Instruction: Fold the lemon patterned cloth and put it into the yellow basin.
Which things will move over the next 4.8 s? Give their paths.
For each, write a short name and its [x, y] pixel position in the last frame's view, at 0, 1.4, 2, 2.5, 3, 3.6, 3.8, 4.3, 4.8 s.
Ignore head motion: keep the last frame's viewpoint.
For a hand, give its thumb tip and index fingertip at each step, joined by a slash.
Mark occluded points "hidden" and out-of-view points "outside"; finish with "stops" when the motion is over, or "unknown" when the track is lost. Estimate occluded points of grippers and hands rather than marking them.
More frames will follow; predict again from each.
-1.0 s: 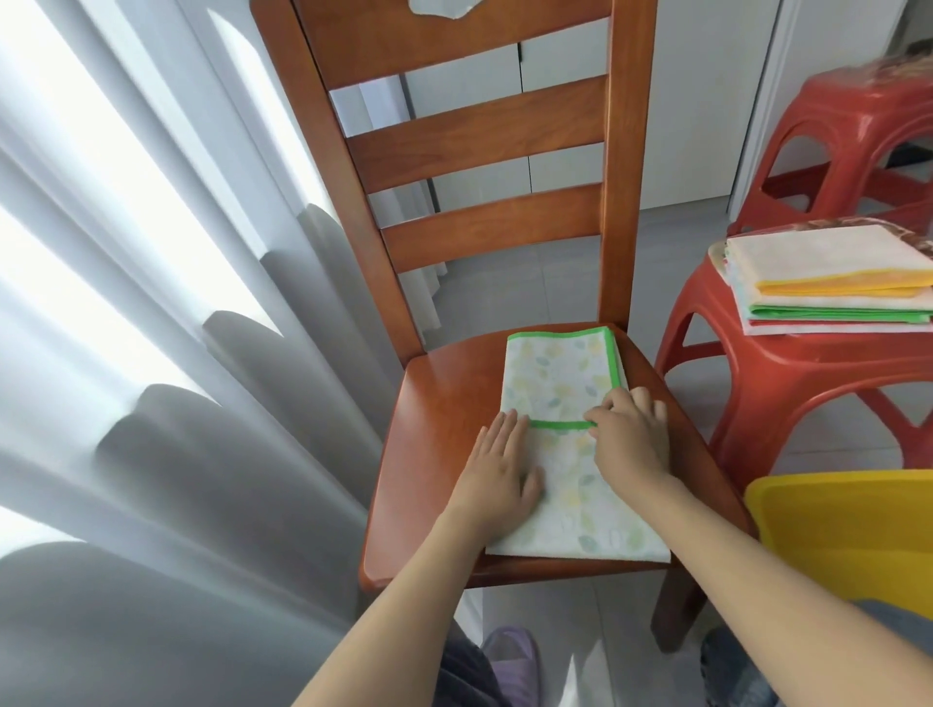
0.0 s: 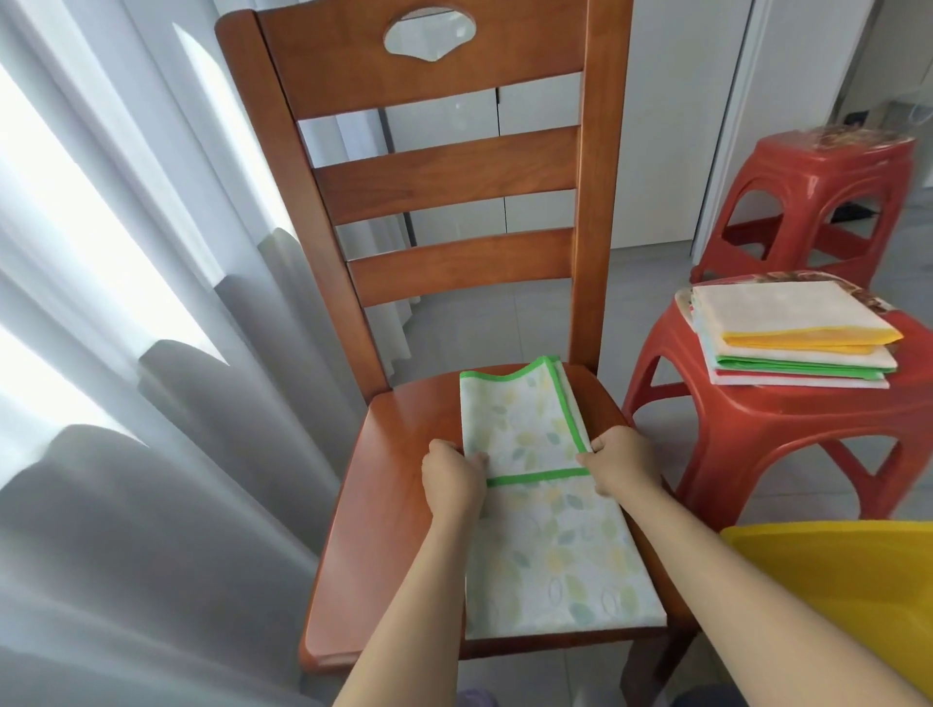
lemon patterned cloth with green trim: [545, 496] [597, 568] [590, 576] [597, 601] [614, 585] [751, 419] [756, 362] [787, 306] [772, 337]
stack of folded cloths with colored trims: [790, 332] [790, 332] [790, 332] [790, 332] [790, 332] [790, 332] [790, 332] [790, 332] [790, 378]
left hand: [477, 449]/[463, 454] [552, 522]/[522, 467] [562, 583]/[556, 526] outside/[572, 583] [553, 613]/[571, 585] [707, 358]/[646, 302] [692, 312]/[681, 297] [749, 287]/[723, 261] [737, 320]/[701, 288]
right hand: [580, 451]/[592, 470] [596, 484]/[572, 476] [614, 529]/[610, 476] [656, 597]/[655, 541] [693, 578]/[669, 572] [839, 340]/[822, 339] [828, 300]/[833, 287] [821, 289]/[840, 265] [807, 328]/[823, 305]

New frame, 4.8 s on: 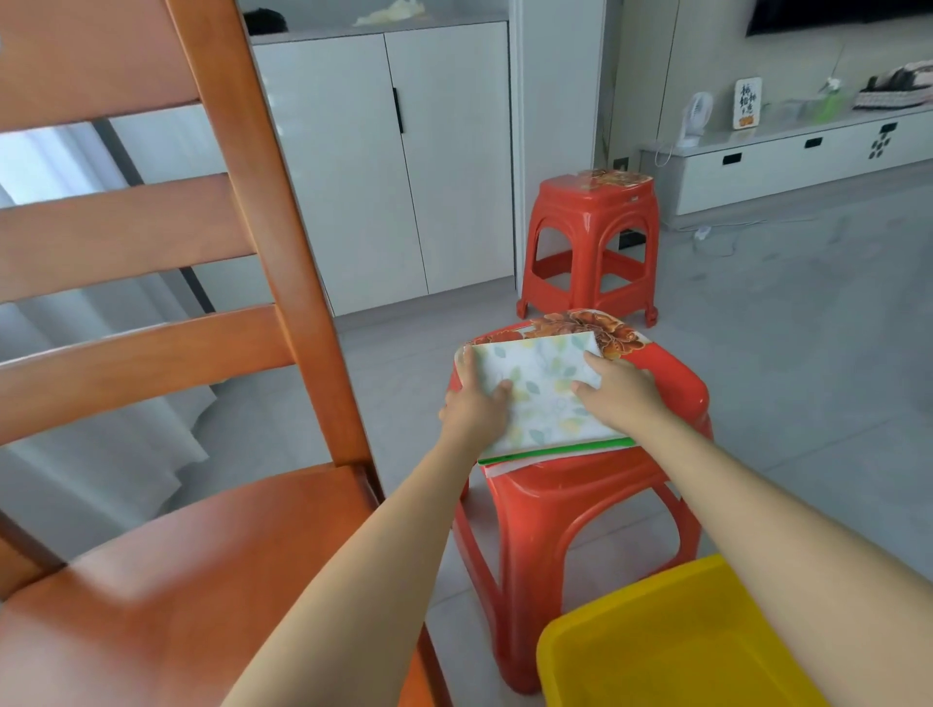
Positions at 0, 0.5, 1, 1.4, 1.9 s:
lemon patterned cloth with green trim: [545, 392] [584, 483] outside outside outside
stack of folded cloths with colored trims: [554, 450] [619, 593] outside outside hidden
left hand: [506, 380]/[469, 346] [535, 460]/[482, 419] [694, 698]/[605, 616] outside/[613, 663] outside/[601, 686]
right hand: [573, 377]/[586, 348] [618, 461]/[626, 413] [772, 704]/[774, 622] outside/[736, 645] outside/[702, 657]

